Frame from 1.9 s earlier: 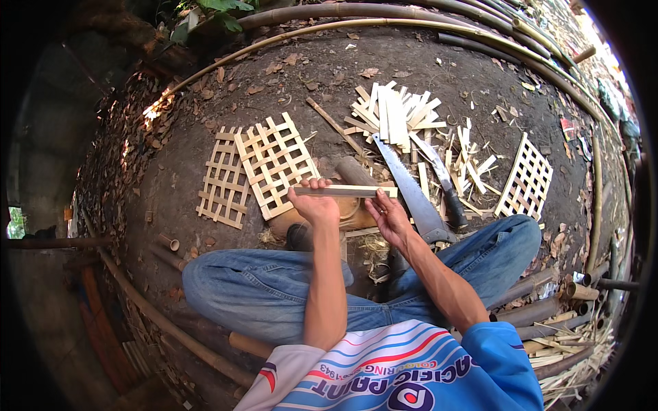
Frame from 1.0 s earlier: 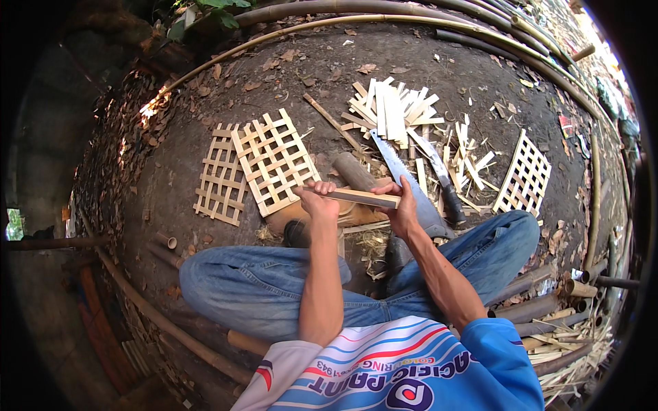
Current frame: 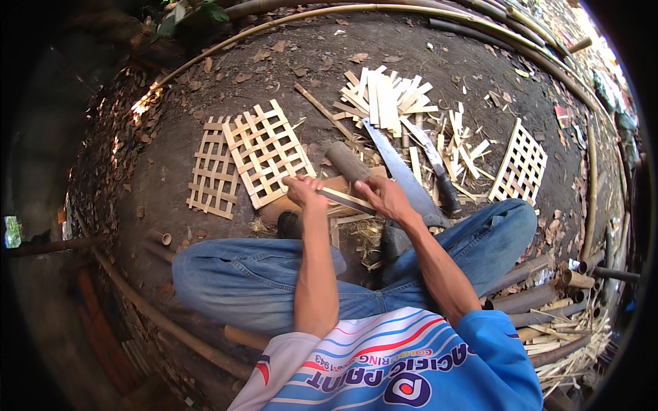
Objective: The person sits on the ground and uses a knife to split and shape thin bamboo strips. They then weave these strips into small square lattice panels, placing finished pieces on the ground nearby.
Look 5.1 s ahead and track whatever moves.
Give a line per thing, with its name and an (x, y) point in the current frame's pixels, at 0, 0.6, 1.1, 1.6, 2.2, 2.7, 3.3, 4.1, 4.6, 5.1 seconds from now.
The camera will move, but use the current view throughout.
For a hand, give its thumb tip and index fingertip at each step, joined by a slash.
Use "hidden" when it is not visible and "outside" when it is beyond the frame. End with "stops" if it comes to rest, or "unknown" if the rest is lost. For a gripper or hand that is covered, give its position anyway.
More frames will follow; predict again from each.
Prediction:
folded bamboo strip frame: (331, 195) (340, 183) (340, 182) (350, 168) (349, 160) (347, 174) (348, 179) (343, 186) (361, 187) (355, 188)
left hand: (283, 176)/(299, 179) (295, 163)/(320, 167) (301, 161)/(323, 165) (346, 156)/(343, 147) (383, 173)/(364, 155) (322, 154)/(337, 146) (319, 156)/(333, 149) (311, 176)/(316, 178) (371, 187)/(369, 175) (362, 188)/(358, 184)
right hand: (359, 186)/(365, 191) (352, 203)/(356, 207) (352, 203)/(355, 207) (358, 191)/(357, 191) (362, 189)/(361, 188) (361, 199)/(364, 204) (361, 200)/(365, 204) (360, 191)/(368, 197) (370, 179)/(378, 182) (363, 183)/(370, 186)

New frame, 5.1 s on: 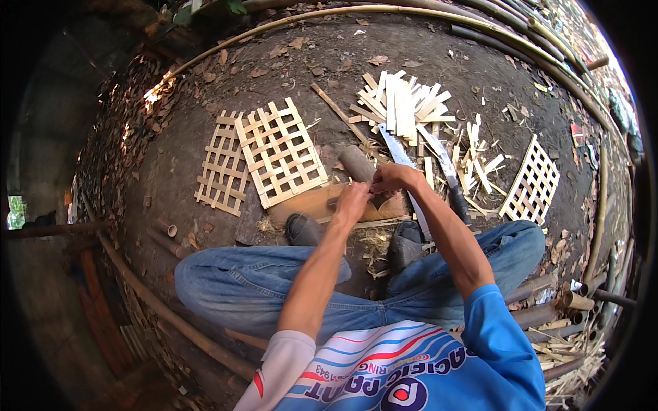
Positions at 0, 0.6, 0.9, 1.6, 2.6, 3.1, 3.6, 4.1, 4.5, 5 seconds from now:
folded bamboo strip frame: (365, 194) (359, 185) (356, 185) (353, 184) (350, 185) (349, 188) (350, 187) (350, 190) (352, 190) (374, 172)
short thick bamboo log: (361, 167) (373, 174) (364, 178) (356, 188) (349, 188) stops
left hand: (372, 196)/(368, 191) (361, 188)/(358, 186) (359, 186)/(357, 187) (354, 185)/(352, 184) (355, 188)/(351, 185) (355, 182)/(357, 183) (362, 182)/(364, 183) (363, 186)/(364, 184) (373, 190)/(372, 187) (371, 146)/(352, 126)
right hand: (373, 191)/(381, 193) (388, 186)/(399, 179) (368, 206)/(389, 196) (365, 214)/(390, 201) (379, 174)/(384, 157) (384, 181)/(385, 171) (388, 183)/(387, 174) (388, 187)/(387, 175) (379, 199)/(377, 189) (383, 184)/(384, 171)

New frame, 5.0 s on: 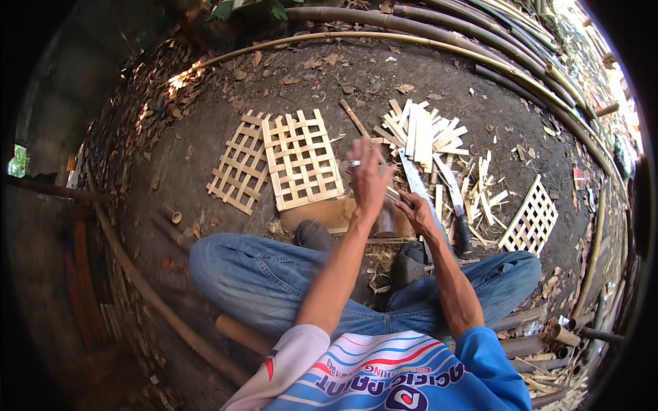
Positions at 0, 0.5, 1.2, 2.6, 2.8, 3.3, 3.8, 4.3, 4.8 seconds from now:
folded bamboo strip frame: (389, 192) (369, 171) (360, 171) (345, 185) (347, 187) (354, 190) (363, 197) (366, 197) (370, 200)
left hand: (392, 166)/(378, 145) (366, 152)/(349, 139) (350, 145)/(342, 134) (322, 157)/(323, 150) (326, 157)/(328, 149) (338, 158)/(340, 150) (349, 160)/(350, 152) (355, 161)/(358, 154) (360, 163)/(361, 155)
right hand: (396, 204)/(398, 192) (383, 201)/(384, 191) (375, 203)/(377, 192) (366, 210)/(366, 199) (366, 212)/(365, 201) (367, 211)/(367, 201) (370, 207)/(372, 197) (371, 203)/(375, 195) (375, 202)/(379, 201)

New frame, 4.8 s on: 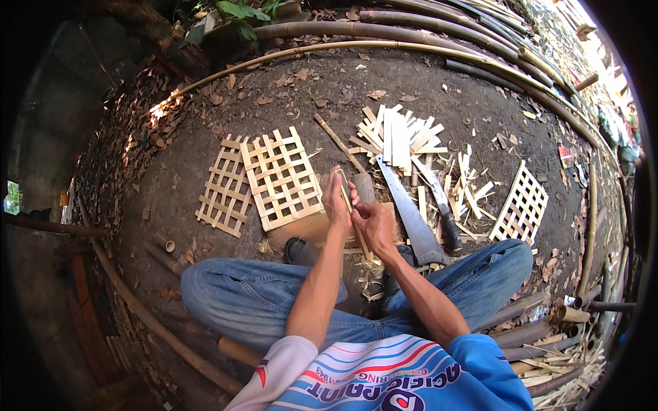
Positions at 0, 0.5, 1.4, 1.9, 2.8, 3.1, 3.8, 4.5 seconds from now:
folded bamboo strip frame: (352, 211) (352, 212) (353, 215) (355, 220) (353, 217) (352, 219) (370, 202) (372, 203)
left hand: (337, 176)/(338, 167) (339, 176)/(341, 167) (341, 177)/(342, 168) (340, 179)/(342, 171) (334, 180)/(337, 173) (331, 179)/(333, 173) (359, 170)/(349, 155) (360, 171)/(357, 159)
right hand: (356, 212)/(361, 210) (356, 213)/(360, 210) (356, 215)/(361, 211) (357, 216)/(361, 214) (358, 213)/(359, 216) (358, 214)/(350, 226) (379, 203)/(375, 219) (380, 206)/(375, 221)

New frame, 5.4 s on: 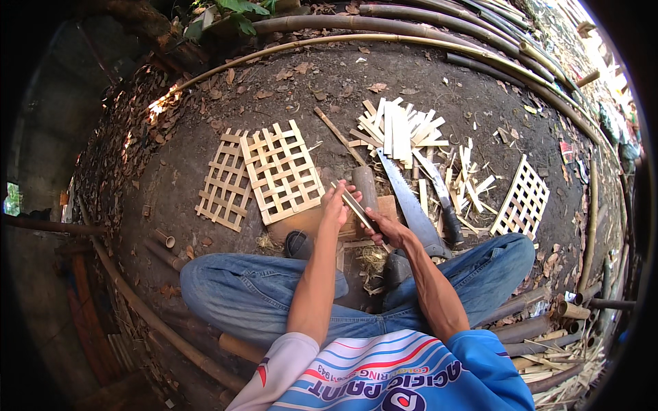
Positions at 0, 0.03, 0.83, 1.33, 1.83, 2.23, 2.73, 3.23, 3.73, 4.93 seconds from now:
left hand: (340, 182)/(344, 181) (339, 185)/(344, 184) (434, 321)/(433, 317) outside unknown
right hand: (365, 210)/(364, 226) (365, 212)/(363, 228) (374, 215)/(377, 229) (375, 214)/(379, 227) (374, 214)/(377, 225) (373, 214)/(375, 226) (370, 217)/(373, 228) (373, 209)/(384, 218) (365, 213)/(376, 219) (372, 214)/(377, 217)

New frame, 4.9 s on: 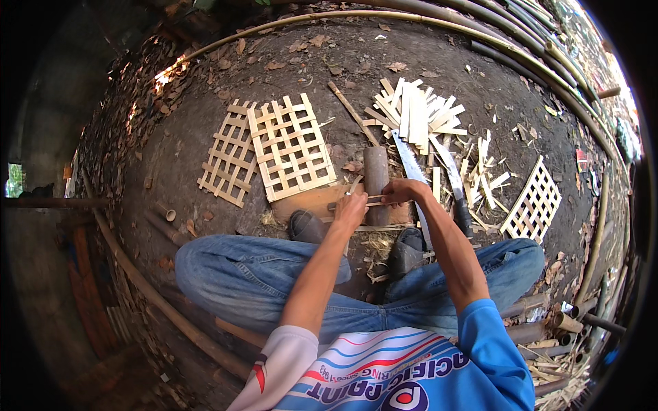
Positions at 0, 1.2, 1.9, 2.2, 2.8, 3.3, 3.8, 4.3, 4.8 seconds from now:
folded bamboo strip frame: (365, 201) (372, 196) (381, 196) (377, 194) (370, 191) (369, 192) (375, 189) stops
hand saw: (414, 177) (419, 198) (422, 192) (421, 184) (412, 205) (422, 214) (412, 213) stops
left hand: (365, 206)/(362, 203) (361, 203)/(357, 200) (401, 203)/(397, 187) (396, 198)/(395, 186) (395, 186)/(386, 178) (395, 186)/(389, 179) (390, 184)/(384, 184) stops
right hand: (382, 201)/(387, 205) (417, 237)/(431, 228) (435, 225)/(437, 220) (429, 233)/(428, 234) (424, 243)/(424, 243) (430, 245)/(436, 231) (416, 257)/(423, 233) stops

